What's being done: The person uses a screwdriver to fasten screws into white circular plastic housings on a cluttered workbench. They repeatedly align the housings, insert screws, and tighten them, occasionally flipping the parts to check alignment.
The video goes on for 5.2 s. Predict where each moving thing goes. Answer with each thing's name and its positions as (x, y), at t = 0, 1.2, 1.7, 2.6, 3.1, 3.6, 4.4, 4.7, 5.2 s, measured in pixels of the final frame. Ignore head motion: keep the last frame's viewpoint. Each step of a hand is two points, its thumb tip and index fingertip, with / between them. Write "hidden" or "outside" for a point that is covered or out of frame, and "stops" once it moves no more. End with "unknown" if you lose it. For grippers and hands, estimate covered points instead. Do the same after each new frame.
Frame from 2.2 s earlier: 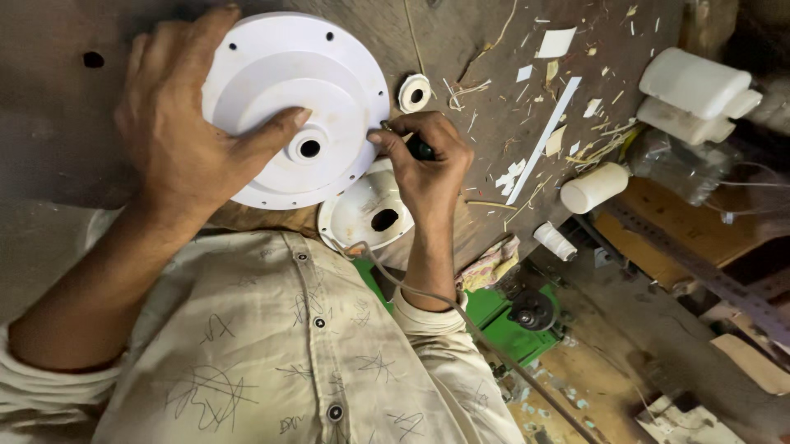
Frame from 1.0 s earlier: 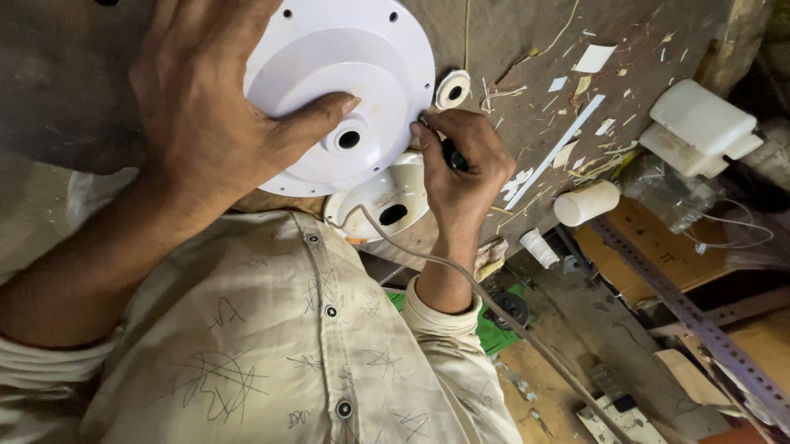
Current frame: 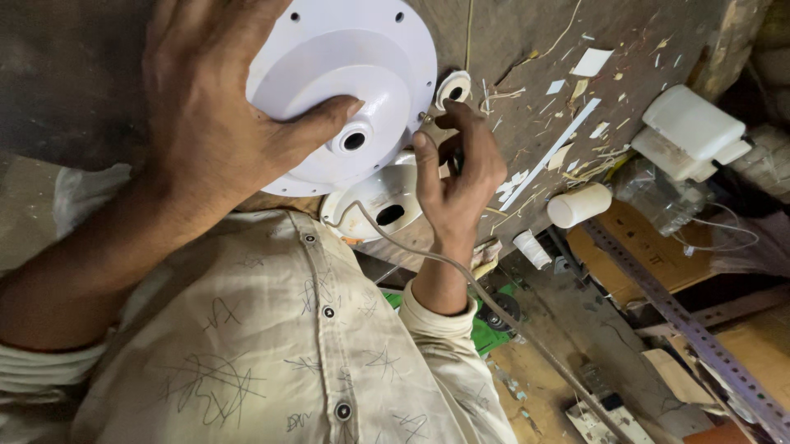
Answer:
large white round plastic housing: (337, 96) (364, 127) (383, 128) (393, 113) (398, 111) (406, 150) (398, 164) stops
small white round housing with orange tabs: (377, 202) (377, 202) (377, 202) (377, 202) (377, 202) (377, 202) (386, 179) (388, 180) (391, 188)
green-handled screwdriver: (454, 158) hidden (508, 172) (508, 174) (490, 173) (506, 243) (487, 218) (486, 224) hidden
small metal screw: (425, 117) hidden hidden hidden hidden (466, 153) stops
left hand: (317, 109)/(283, 13) (336, 105)/(300, 26) (348, 90)/(321, 21) (366, 80)/outside (367, 72)/outside (358, 172)/(371, 115) (395, 215)/(423, 162) (397, 218)/(426, 164) (401, 225)/(427, 172)
right hand: (423, 131)/(443, 110) (418, 117)/(442, 119) (429, 98)/(448, 111) (436, 101)/(454, 104) (438, 88)/(445, 92) (540, 253)/(530, 251) (510, 228)/(495, 224) (506, 237)/(492, 227) (496, 233)/(486, 222)

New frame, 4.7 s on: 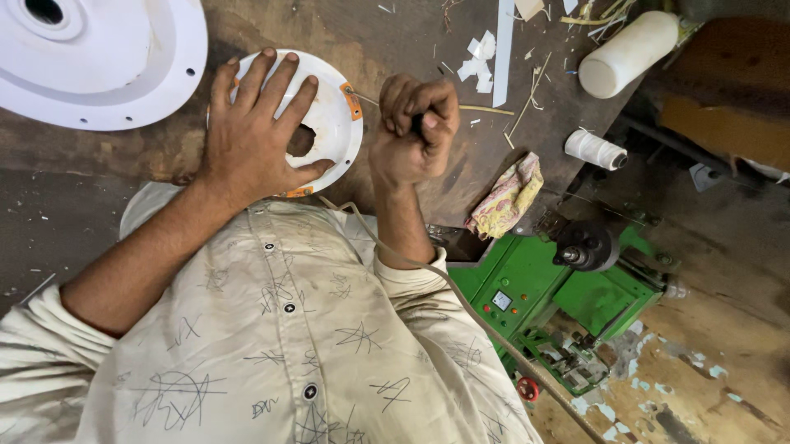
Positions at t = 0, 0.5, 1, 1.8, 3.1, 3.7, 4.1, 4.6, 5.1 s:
small white round housing with orange tabs: (288, 123) (294, 130) (287, 124) (290, 108) (291, 101) (283, 104) (293, 126) stops
green-handled screwdriver: (395, 112) hidden hidden (382, 100) (373, 97) (456, 134) (434, 131) (359, 86) (345, 82)
left hand: (325, 165)/(308, 81) (330, 170)/(315, 90) (329, 149)/(313, 80) (350, 87)/(351, 69) (354, 81)/(350, 59) (346, 68)/(338, 57) (319, 141)/(295, 67) (319, 164)/(277, 75) (293, 185)/(266, 131)
right hand: (428, 116)/(415, 116) (361, 99)/(366, 100) (383, 124)/(379, 94) (369, 109)/(359, 84) (384, 100)/(355, 72) (463, 133)/(465, 122) (435, 114)/(439, 86) (364, 96)/(358, 76) (316, 83)/(318, 60)

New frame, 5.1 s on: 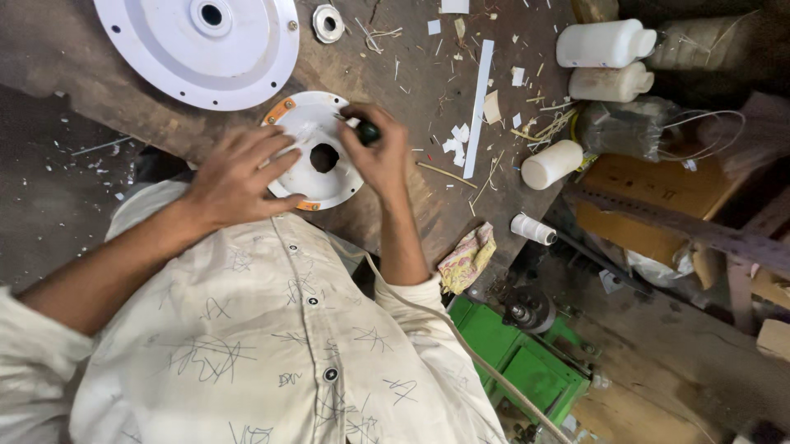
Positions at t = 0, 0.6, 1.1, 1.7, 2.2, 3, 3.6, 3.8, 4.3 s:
large white round plastic housing: (200, 25) (188, 13) (179, 11) (183, 11) (187, 16) (197, 15) (202, 18) stops
green-handled screwdriver: (363, 130) (320, 10) (310, 19) (303, 12) (307, 25) (314, 22) hidden hidden hidden
small metal screw: (338, 116) outside hidden hidden hidden (300, 13) (300, 9) (299, 8) hidden
left hand: (298, 201)/(292, 151) (212, 96)/(133, 15) (215, 94)/(129, 11) (221, 96)/(132, 12) (222, 98)/(136, 15) (225, 97)/(146, 18) (227, 100)/(150, 21) (226, 97)/(147, 18) (230, 98)/(153, 20)
right hand: (342, 125)/(347, 110) (299, 7)/outside (290, 14)/(288, 2) outside/(300, 6) (287, 13)/(302, 3) (291, 15)/(306, 2) (293, 16)/(305, 3) (292, 15)/(306, 2) (294, 14)/(311, 8)

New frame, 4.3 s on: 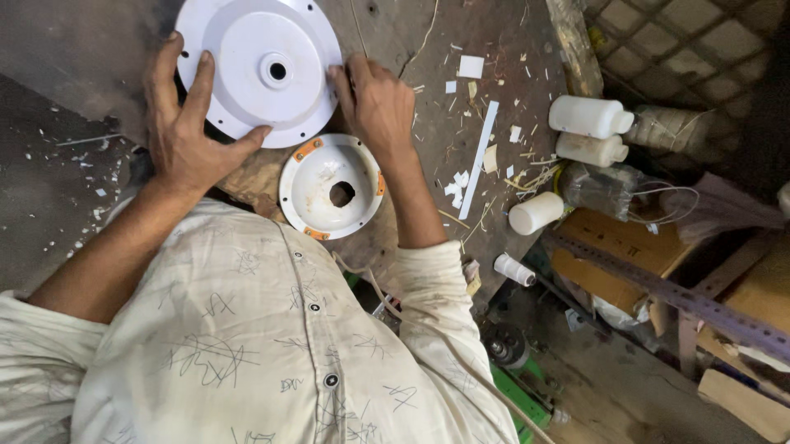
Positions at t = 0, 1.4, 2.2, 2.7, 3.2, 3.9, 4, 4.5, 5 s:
large white round plastic housing: (259, 69) (261, 111) stops
small white round housing with orange tabs: (331, 187) (331, 187) (320, 197) stops
green-handled screwdriver: hidden (396, 186) (438, 234) (422, 213) (406, 215) (411, 207) (410, 207) (399, 204) (406, 213)
left hand: (261, 132)/(209, 63) (289, 228)/(287, 181) (332, 247)/(358, 184) (344, 249)/(368, 182) (344, 248)/(370, 181) (363, 223)/(373, 188) (370, 212)/(375, 190) (369, 205)/(374, 188) (372, 202)/(373, 188)
right hand: (333, 71)/(348, 67) (377, 182)/(389, 162) (464, 241)/(450, 241) (448, 215)/(431, 218) (425, 219)/(412, 220) (418, 216)/(419, 208) (418, 218)/(415, 200) (401, 202)/(411, 199) (397, 217)/(402, 202)

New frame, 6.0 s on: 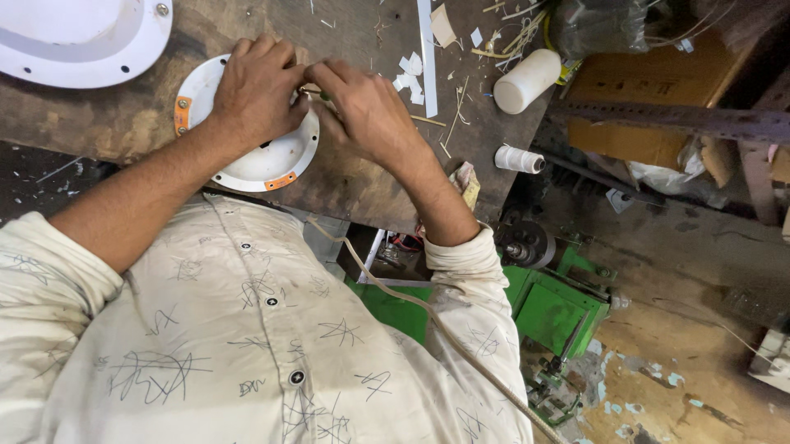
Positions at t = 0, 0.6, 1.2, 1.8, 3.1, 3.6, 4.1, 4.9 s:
large white round plastic housing: (52, 7) (52, 7) (52, 7) (52, 7) outside outside outside outside
green-handled screwdriver: (323, 95) (374, 105) (392, 116) hidden outside (242, 4) (223, 33) (226, 24)
small metal screw: hidden hidden hidden hidden hidden outside (180, 12) (180, 8)
left hand: (302, 99)/(304, 82) (302, 87)/(295, 85) (306, 104)/(295, 73) (292, 158)/(259, 70) (80, 53)/outside (116, 79)/outside (103, 74)/outside (112, 69)/outside
right hand: (318, 105)/(313, 80) (371, 104)/(355, 83) (400, 118)/(403, 109) (298, 88)/(307, 85) outside outside (190, 24)/(184, 7) (187, 19)/(188, 3)

